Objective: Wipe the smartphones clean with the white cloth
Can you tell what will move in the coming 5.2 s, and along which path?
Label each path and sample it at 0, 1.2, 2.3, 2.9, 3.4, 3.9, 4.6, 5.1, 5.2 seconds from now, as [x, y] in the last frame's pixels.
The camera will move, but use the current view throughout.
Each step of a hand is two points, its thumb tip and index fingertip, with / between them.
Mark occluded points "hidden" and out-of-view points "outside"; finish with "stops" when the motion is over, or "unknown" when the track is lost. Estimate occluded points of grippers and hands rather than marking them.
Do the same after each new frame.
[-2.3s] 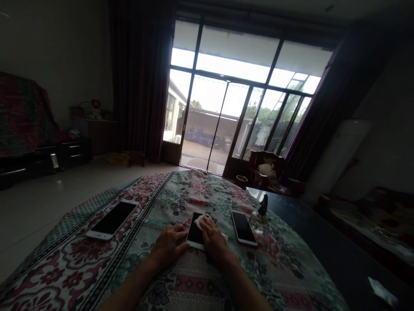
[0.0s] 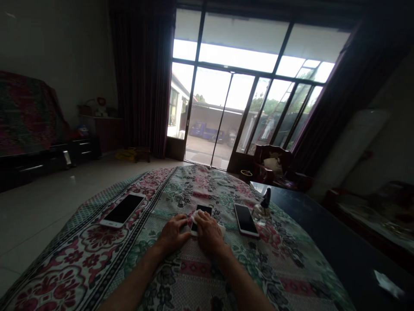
white cloth: [196, 217] [206, 206] [204, 230] [207, 205] [197, 204] [191, 219] [191, 228] [196, 232] [199, 232]
left hand: [190, 234]/[192, 223] [192, 233]/[194, 223] [192, 234]/[195, 224] [192, 231]/[195, 223] [192, 231]/[195, 223] [187, 230]/[194, 225] [181, 227]/[191, 221] stops
right hand: [199, 225]/[192, 218] [207, 208]/[201, 206] [209, 241]/[200, 230] [210, 210]/[205, 206] [202, 211]/[193, 207] [197, 229]/[187, 219] [194, 238]/[186, 236] [199, 244]/[191, 238] [202, 244]/[193, 237]

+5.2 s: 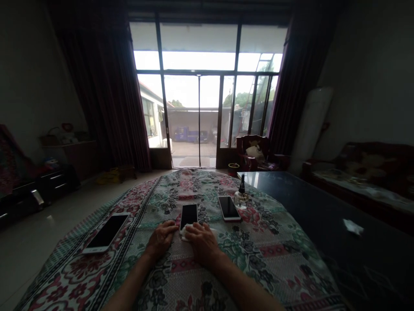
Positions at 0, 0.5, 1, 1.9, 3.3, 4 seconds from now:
white cloth: [186, 232] [193, 232] [192, 233] [184, 231] [193, 226] [193, 210]
right hand: [190, 241]/[182, 237] [197, 240]/[188, 233] [196, 239]/[187, 234] [188, 235]/[180, 234] [196, 234]/[190, 227] [196, 213]/[191, 216]

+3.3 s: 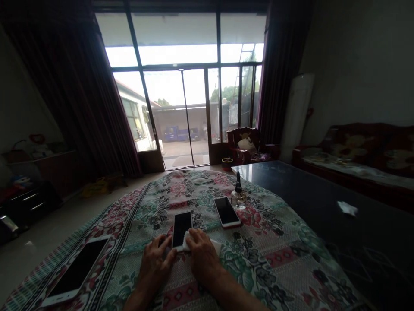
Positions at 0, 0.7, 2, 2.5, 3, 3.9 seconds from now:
white cloth: [187, 240] [187, 220] [188, 225] [189, 228] [190, 231] hidden
right hand: [191, 250]/[184, 242] [190, 224]/[185, 227] [192, 227]/[189, 230] [192, 210]/[190, 213] [194, 232]/[189, 235] [179, 213]/[179, 218]

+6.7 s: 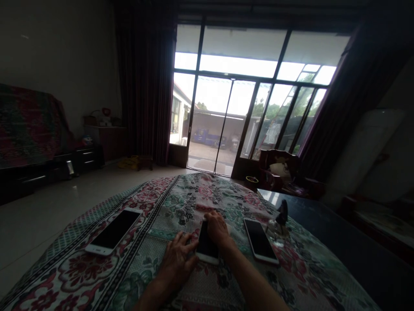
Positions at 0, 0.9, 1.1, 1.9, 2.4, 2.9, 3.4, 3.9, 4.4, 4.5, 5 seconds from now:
white cloth: [206, 217] [216, 225] [217, 232] [215, 251] [211, 255] [223, 238] [225, 237] [215, 244] [215, 232] stops
white smartphone with black screen: [208, 242] [209, 239] [209, 238] [209, 237] [207, 238] [209, 236] [201, 242] [201, 245] [201, 245] [200, 244] [199, 241]
left hand: [195, 257]/[199, 242] [196, 256]/[199, 242] [197, 256]/[199, 241] [195, 253]/[199, 240] [190, 248]/[196, 238] [209, 251]/[200, 231] [190, 255]/[192, 228] [193, 257]/[200, 230] [194, 257]/[199, 230] [192, 256]/[194, 227] [191, 249]/[184, 232]
right hand: [210, 219]/[204, 219] [222, 231]/[215, 224] [223, 241]/[213, 231] [221, 265]/[211, 255] [215, 271]/[207, 265] [230, 247]/[222, 238] [230, 246]/[223, 237] [220, 248]/[213, 248] [216, 232]/[210, 237] [216, 233]/[210, 236] [218, 235]/[212, 238]

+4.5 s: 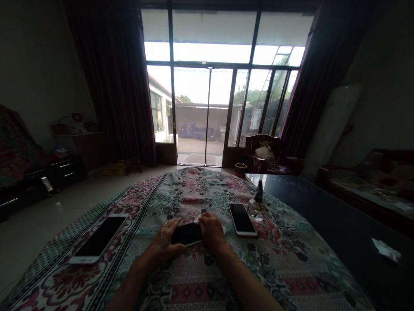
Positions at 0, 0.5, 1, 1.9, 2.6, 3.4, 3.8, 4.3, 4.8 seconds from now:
white cloth: [201, 219] [200, 220] [186, 222] [171, 230] [179, 225] [183, 224] [200, 216] [178, 224] [193, 219]
white smartphone with black screen: [188, 234] [188, 231] [186, 231] [187, 230] [192, 227] stops
left hand: [181, 246]/[181, 220] [179, 240]/[173, 226] [176, 241]/[174, 226] [172, 240]/[174, 228] [177, 237]/[176, 225] [174, 236]/[177, 225] stops
right hand: [202, 221]/[197, 225] [204, 223]/[199, 226] [188, 226]/[184, 228] [174, 238]/[171, 240] [183, 231]/[179, 223] [185, 235]/[180, 227] [204, 221]/[198, 221] [184, 236]/[176, 231] [194, 230]/[190, 221]

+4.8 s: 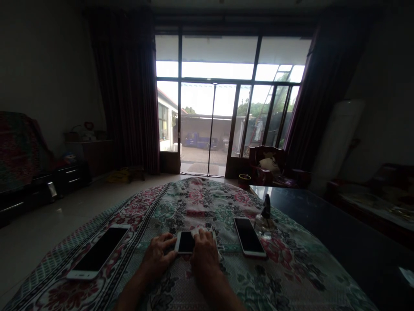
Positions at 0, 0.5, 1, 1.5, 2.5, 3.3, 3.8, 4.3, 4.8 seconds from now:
white cloth: [196, 233] [199, 232] [182, 238] [198, 229] [183, 237] [187, 237] [193, 230] [186, 235] [183, 235]
right hand: [198, 246]/[193, 235] [201, 240]/[195, 237] [186, 249]/[178, 243] [198, 245]/[195, 233] [185, 252]/[179, 243] [188, 251]/[183, 244] [196, 238]/[190, 237] [190, 242]/[184, 244] [185, 243]/[180, 244]

